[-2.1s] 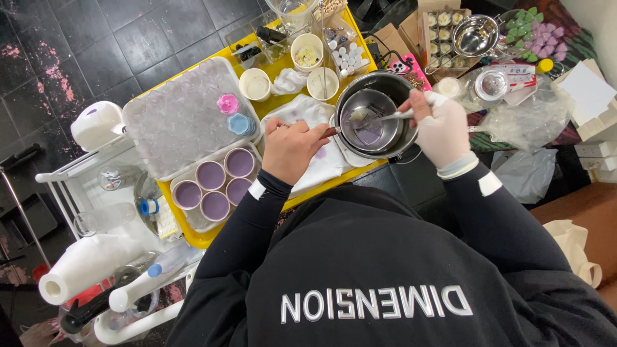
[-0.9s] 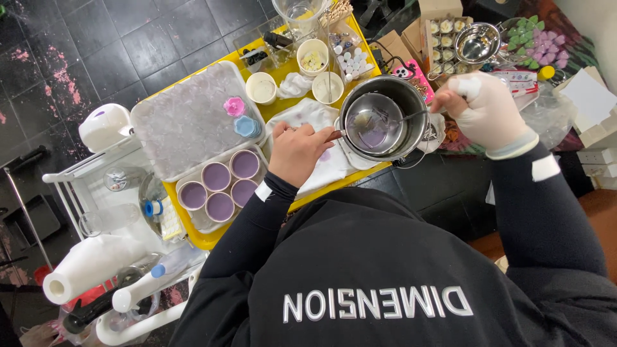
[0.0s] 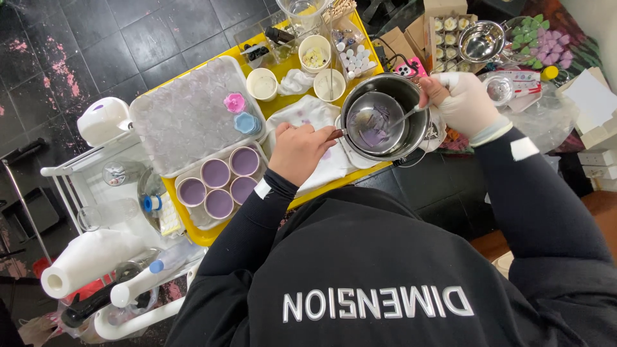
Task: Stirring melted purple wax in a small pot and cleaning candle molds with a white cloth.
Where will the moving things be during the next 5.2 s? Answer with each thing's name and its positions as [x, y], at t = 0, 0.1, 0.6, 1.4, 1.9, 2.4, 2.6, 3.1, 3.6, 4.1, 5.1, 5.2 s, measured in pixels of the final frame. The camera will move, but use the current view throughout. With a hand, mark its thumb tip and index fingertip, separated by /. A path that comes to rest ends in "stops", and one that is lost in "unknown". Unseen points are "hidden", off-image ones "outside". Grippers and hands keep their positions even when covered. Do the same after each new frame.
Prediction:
white-handled metal stirring spoon: [405, 117] [407, 118] [405, 126] [398, 138] [406, 118] [405, 114] [405, 121] [404, 134] [404, 118] [402, 120] [402, 127] [405, 126]
right hand: [420, 83]/[423, 108] [424, 86]/[424, 112] [431, 94]/[423, 121] [428, 122]/[413, 141] [415, 103]/[426, 118] [409, 85]/[420, 107] [418, 93]/[421, 120] [419, 119]/[420, 135] [421, 89]/[424, 111] [416, 93]/[416, 119] [416, 104]/[415, 127] [424, 100]/[422, 125]

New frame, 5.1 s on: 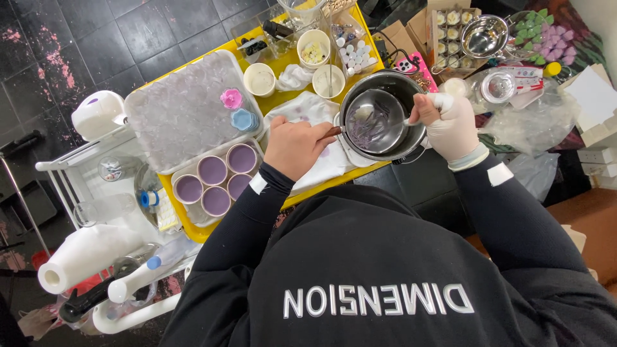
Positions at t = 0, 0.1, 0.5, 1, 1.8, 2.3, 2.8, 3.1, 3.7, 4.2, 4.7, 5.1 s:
right hand: [416, 99]/[415, 122] [424, 94]/[422, 120] [421, 85]/[425, 110] [411, 94]/[410, 120] [413, 95]/[413, 119] [420, 82]/[425, 106] [430, 84]/[427, 109] [414, 89]/[422, 110] [420, 88]/[423, 111] [429, 83]/[430, 110] [431, 83]/[430, 109] [421, 89]/[420, 115]

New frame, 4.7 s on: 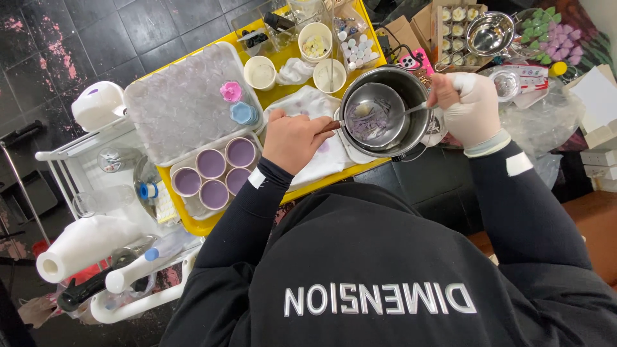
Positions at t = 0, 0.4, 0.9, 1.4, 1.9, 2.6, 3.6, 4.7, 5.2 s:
white wiping cloth: [294, 71] [294, 71] [294, 71] [294, 71] [300, 75] [271, 75] [234, 175] [223, 203] [251, 189]
left hand: [334, 131]/[329, 125] [334, 130]/[330, 125] [337, 131]/[331, 127] [332, 134]/[327, 109] [293, 85]/[296, 75] [262, 78]/[256, 68] [209, 177]/[232, 159] [217, 205]/[221, 183] [215, 192]/[211, 162]
right hand: [432, 79]/[430, 106] [421, 85]/[420, 111] [417, 81]/[414, 105] [432, 96]/[435, 76] [509, 99]/[496, 82] [432, 143]/[444, 130] [242, 177]/[236, 148] [235, 212]/[239, 186] [258, 188]/[252, 170]

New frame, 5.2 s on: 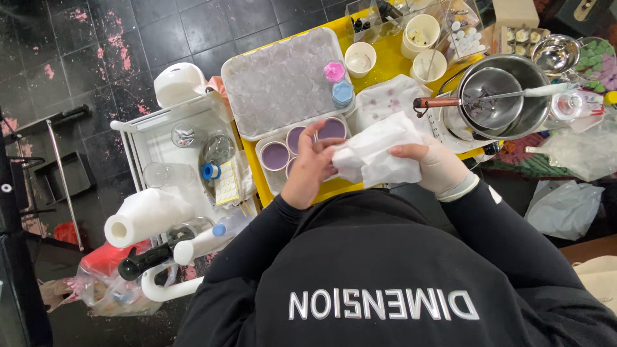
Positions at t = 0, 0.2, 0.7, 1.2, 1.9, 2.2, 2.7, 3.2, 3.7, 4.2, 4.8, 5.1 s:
white wiping cloth: [382, 151] [376, 154] [371, 159] [373, 155] [320, 141] [328, 146] [345, 143] [356, 150] [312, 186] [365, 172] [342, 161] [346, 166]
clear plastic candle mold: hidden hidden hidden hidden [307, 136] [307, 147] [315, 168] [304, 164] [305, 178] [321, 165] [328, 183] [326, 180]
left hand: [335, 155]/[327, 127] [353, 160]/[334, 126] [253, 73]/[241, 51] [261, 63]/[256, 52] [318, 136]/[312, 117] [326, 152]/[313, 129] [329, 183]/[324, 151] [313, 167]/[298, 137] [295, 171]/[321, 163] [301, 174]/[324, 153] [336, 191]/[331, 168] [333, 192]/[328, 168]
right hand: [392, 151]/[377, 135] [377, 176]/[366, 151] [378, 164]/[371, 147] [382, 157]/[375, 145] [324, 147]/[310, 115] [321, 155]/[307, 137] [345, 146]/[325, 146] [347, 134]/[341, 148] [315, 186]/[300, 165] [348, 167]/[345, 155] [344, 179]/[327, 168] [335, 183]/[330, 172]

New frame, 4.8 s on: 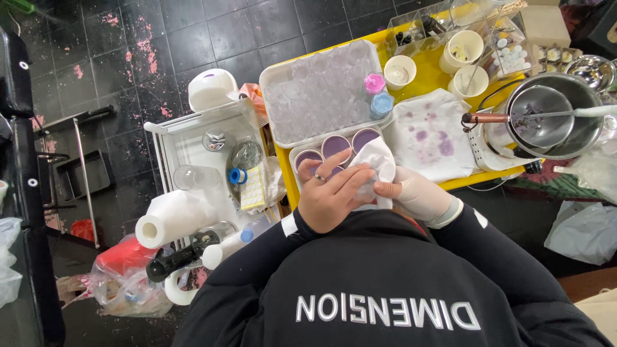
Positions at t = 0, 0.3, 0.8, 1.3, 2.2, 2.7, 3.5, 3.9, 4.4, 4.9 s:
white wiping cloth: [376, 166] [380, 170] [394, 167] [397, 180] [397, 180] [395, 180] [397, 176] [375, 160] [388, 167] [395, 158]
clear plastic candle mold: [364, 186] [361, 184] [325, 149] [272, 72] hidden hidden hidden hidden hidden hidden
clear plastic candle mold: hidden hidden hidden hidden hidden hidden [286, 57] [352, 154] [360, 180] [386, 185]
left hand: [371, 195]/[370, 171] [367, 196]/[364, 172] [341, 162]/[321, 133] [275, 78]/[263, 55] [299, 82]/[294, 61] [285, 77]/[296, 59] [292, 69]/[285, 47] [361, 170]/[348, 115] [372, 201]/[370, 144] [388, 191]/[393, 172]
right hand: [380, 183]/[358, 172] [370, 187]/[362, 176] [402, 163]/[393, 151] [405, 176]/[397, 165] [407, 174]/[399, 167] [405, 174]/[397, 164] [407, 170]/[399, 161] [372, 164]/[362, 139] [414, 148]/[372, 152] [408, 147]/[386, 156]

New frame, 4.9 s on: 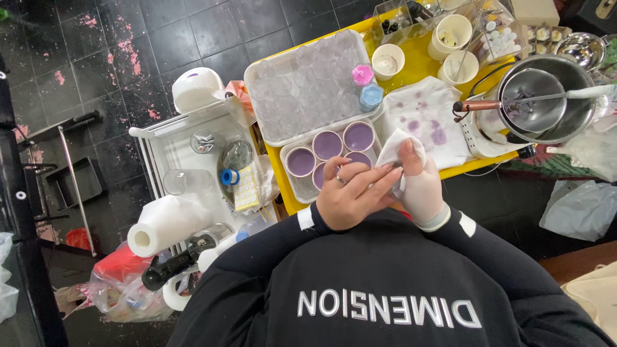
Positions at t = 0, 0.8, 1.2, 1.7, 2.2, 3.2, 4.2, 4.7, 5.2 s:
white wiping cloth: [397, 154] [369, 199] [387, 200] [383, 173] [379, 181] [390, 175] [387, 176] [379, 145] [364, 185]
clear plastic candle mold: [390, 183] [348, 188] [361, 181] [367, 182] [356, 169] hidden hidden hidden hidden
clear plastic candle mold: hidden hidden hidden hidden hidden hidden [297, 56] [334, 132] [347, 169]
left hand: [392, 189]/[398, 170] [365, 208]/[375, 173] [364, 202]/[373, 172] [370, 187]/[372, 167] [364, 179]/[360, 147] [285, 69]/[272, 58] [300, 67]/[287, 56] [334, 145]/[328, 122] [347, 173]/[352, 161]
right hand: [411, 143]/[387, 153] [368, 203]/[354, 182] [388, 197]/[379, 183] [393, 174]/[369, 165] [377, 174]/[372, 176] [399, 164]/[388, 165] [396, 166]/[385, 166] [384, 146]/[376, 144] [358, 187]/[353, 169]

